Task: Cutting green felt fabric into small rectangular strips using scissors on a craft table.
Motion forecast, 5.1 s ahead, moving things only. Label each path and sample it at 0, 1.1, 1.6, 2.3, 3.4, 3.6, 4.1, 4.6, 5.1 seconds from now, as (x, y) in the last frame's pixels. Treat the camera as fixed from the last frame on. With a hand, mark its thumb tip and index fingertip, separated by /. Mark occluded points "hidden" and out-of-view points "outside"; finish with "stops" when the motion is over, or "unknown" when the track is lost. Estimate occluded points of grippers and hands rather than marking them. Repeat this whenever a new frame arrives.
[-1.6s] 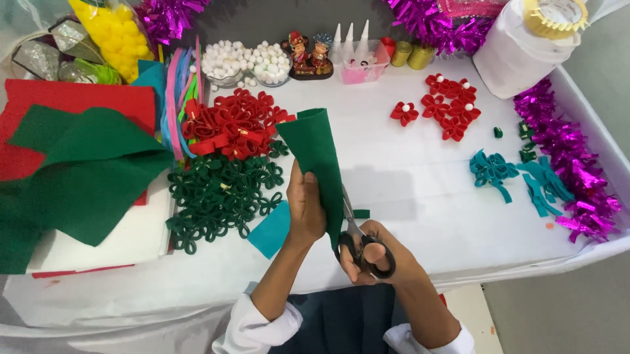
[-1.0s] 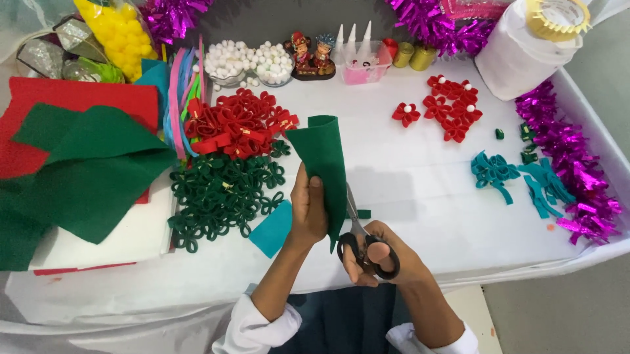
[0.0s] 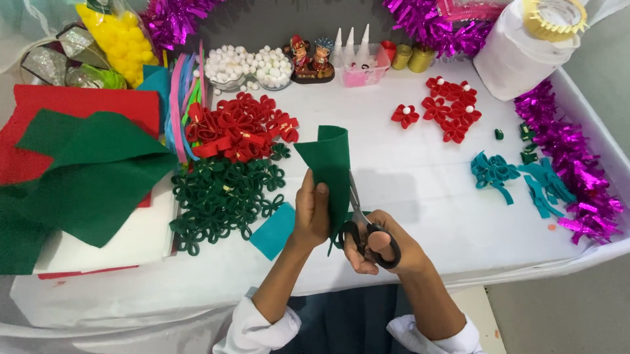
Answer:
black-handled scissors: (361, 222) (366, 211) (367, 219) (364, 218) (398, 188) (399, 181) (398, 176) (400, 206) (390, 204)
folded dark green felt piece: (332, 177) (336, 181) (335, 184) (331, 194) (335, 205) (340, 207) (340, 212) (332, 212) (338, 215)
left hand: (319, 187)/(333, 168) (321, 186)/(340, 175) (308, 191)/(338, 139) (344, 178)/(335, 180) (343, 177)/(340, 202) (347, 181)/(345, 207) (373, 195)/(364, 209) (355, 194)/(350, 199) (361, 199)/(359, 200)
right hand: (381, 237)/(355, 270) (389, 230)/(358, 257) (393, 237)/(365, 266) (382, 237)/(356, 265) (359, 193)/(362, 182) (359, 186)/(362, 181) (357, 182)/(361, 183) (382, 234)/(405, 223) (376, 239)/(413, 227)

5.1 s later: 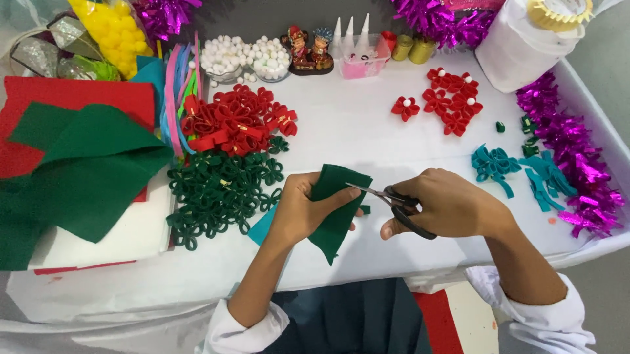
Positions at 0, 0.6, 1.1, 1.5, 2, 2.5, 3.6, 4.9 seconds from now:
black-handled scissors: (390, 200) (389, 197) (389, 195) (393, 196) (391, 197) (386, 195) (392, 186) (393, 195)
left hand: (361, 194)/(359, 195) (362, 194)/(356, 193) (361, 193)/(354, 193) (339, 192)/(334, 196) (343, 193)/(340, 192) (351, 194)/(351, 194) (341, 189)/(342, 189) (360, 191)/(359, 191)
right hand: (375, 235)/(413, 222) (377, 233)/(414, 220) (391, 220)/(421, 216) (399, 219)/(419, 218) (395, 219)/(419, 216) (385, 218)/(409, 213) (386, 206)/(389, 202) (391, 227)/(430, 211)

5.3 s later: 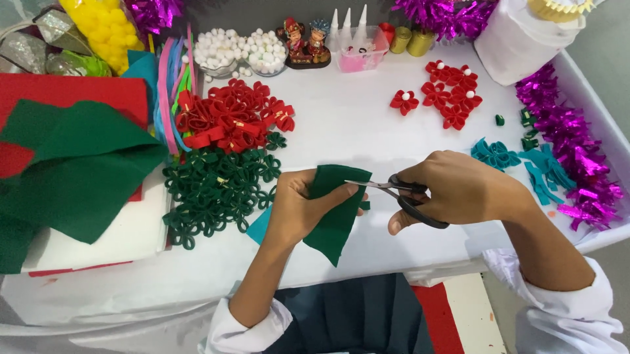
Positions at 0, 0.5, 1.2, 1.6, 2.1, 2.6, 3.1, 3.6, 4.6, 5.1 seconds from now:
black-handled scissors: (391, 190) (388, 188) (387, 190) (387, 188) (380, 188) (380, 190) (388, 186) (391, 162) (392, 184) (389, 179)
left hand: (370, 188)/(363, 186) (370, 185)/(363, 188) (373, 195)/(367, 193) (367, 199)/(370, 198) (355, 194)/(361, 194) (353, 192)/(358, 191) (352, 188)/(359, 186) (359, 191)/(356, 173) (369, 185)/(357, 197) (369, 180)/(362, 185)
right hand: (389, 224)/(428, 206) (395, 218)/(426, 208) (402, 212)/(413, 209) (399, 214)/(415, 209) (389, 213)/(397, 201) (382, 218)/(403, 209) (384, 206)/(388, 197) (365, 179)/(363, 171) (389, 223)/(427, 207) (405, 208)/(415, 200)

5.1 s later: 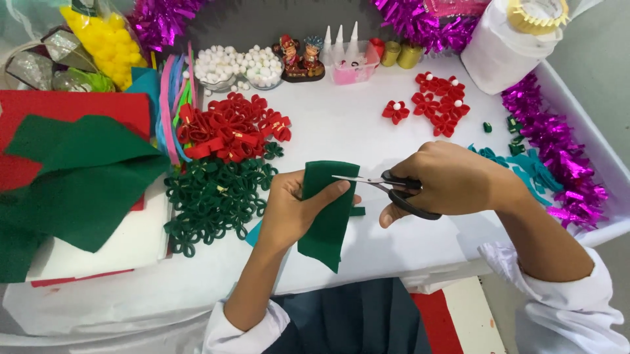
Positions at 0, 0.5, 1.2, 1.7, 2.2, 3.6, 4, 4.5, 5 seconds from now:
black-handled scissors: (381, 183) (380, 181) (381, 176) (383, 179) (377, 179) (383, 152) (398, 172) (384, 177) (383, 178)
folded dark green felt piece: (327, 212) (325, 213) (335, 203) (336, 202) (334, 204) (332, 196) (325, 191) (327, 200) (326, 204)
left hand: (360, 183)/(355, 187) (356, 180)/(354, 178) (365, 174)/(364, 181) (366, 173)/(364, 187) (363, 175)/(366, 183) (357, 176)/(357, 177) (339, 167)/(344, 172) (344, 177)/(349, 178) (342, 181)/(346, 183)
right hand: (397, 210)/(406, 202) (400, 207)/(404, 199) (397, 201)/(399, 189) (397, 202)/(403, 194) (393, 197)/(389, 187) (362, 177)/(366, 166) (391, 212)/(431, 187) (388, 208)/(426, 186) (386, 219)/(425, 190)

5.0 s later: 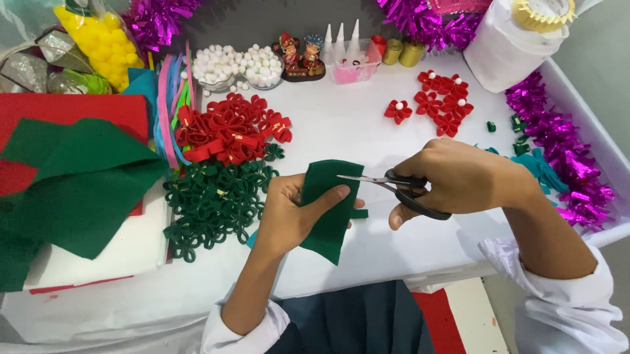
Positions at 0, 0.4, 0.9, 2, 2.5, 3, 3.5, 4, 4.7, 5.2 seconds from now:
black-handled scissors: (388, 183) (391, 186) (388, 186) (370, 189) (380, 167) (390, 185) (386, 183) (384, 184) (377, 190) (372, 195)
folded dark green felt piece: (330, 211) (331, 211) (336, 213) (335, 219) (331, 212) (324, 204) (333, 208) (330, 210) (328, 220) (329, 227)
left hand: (347, 188)/(350, 189) (345, 182)/(352, 184) (350, 186)/(358, 188) (358, 195)/(358, 207) (360, 180)/(355, 198) (351, 187)/(345, 184) (352, 187)/(352, 183) (350, 184)/(352, 183) (356, 196)/(352, 197) (360, 201)/(353, 204)
right hand: (391, 224)/(431, 195) (400, 209)/(435, 205) (390, 226)/(432, 199) (379, 210)/(401, 197) (360, 193)/(359, 180) (380, 222)/(412, 199) (389, 216)/(429, 192) (387, 225)/(431, 193) (386, 226)/(416, 199) (385, 220)/(399, 209)

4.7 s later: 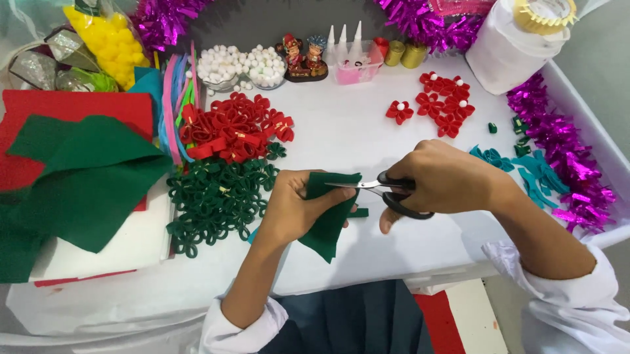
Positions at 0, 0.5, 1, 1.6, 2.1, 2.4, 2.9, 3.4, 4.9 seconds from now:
black-handled scissors: (376, 188) (371, 193) (370, 195) (376, 177) (376, 178) (381, 180) (382, 166) (389, 187) (377, 195)
folded dark green felt piece: (328, 216) (329, 223) (331, 231) (327, 219) (329, 214) (328, 207) (329, 197) (325, 199) (329, 212)
left hand: (355, 192)/(352, 194) (359, 198)/(353, 201) (361, 205)/(349, 206) (356, 201)/(355, 188) (352, 200)/(336, 148) (311, 172)/(318, 154) (337, 203)/(340, 183) (330, 204)/(332, 188) (343, 192)/(337, 189)
right hand: (385, 223)/(415, 197) (384, 218)/(398, 206) (379, 219)/(388, 208) (376, 199)/(377, 189) (356, 204)/(347, 200) (357, 198)/(351, 193) (364, 191)/(363, 181) (389, 225)/(410, 208) (393, 217)/(393, 210)

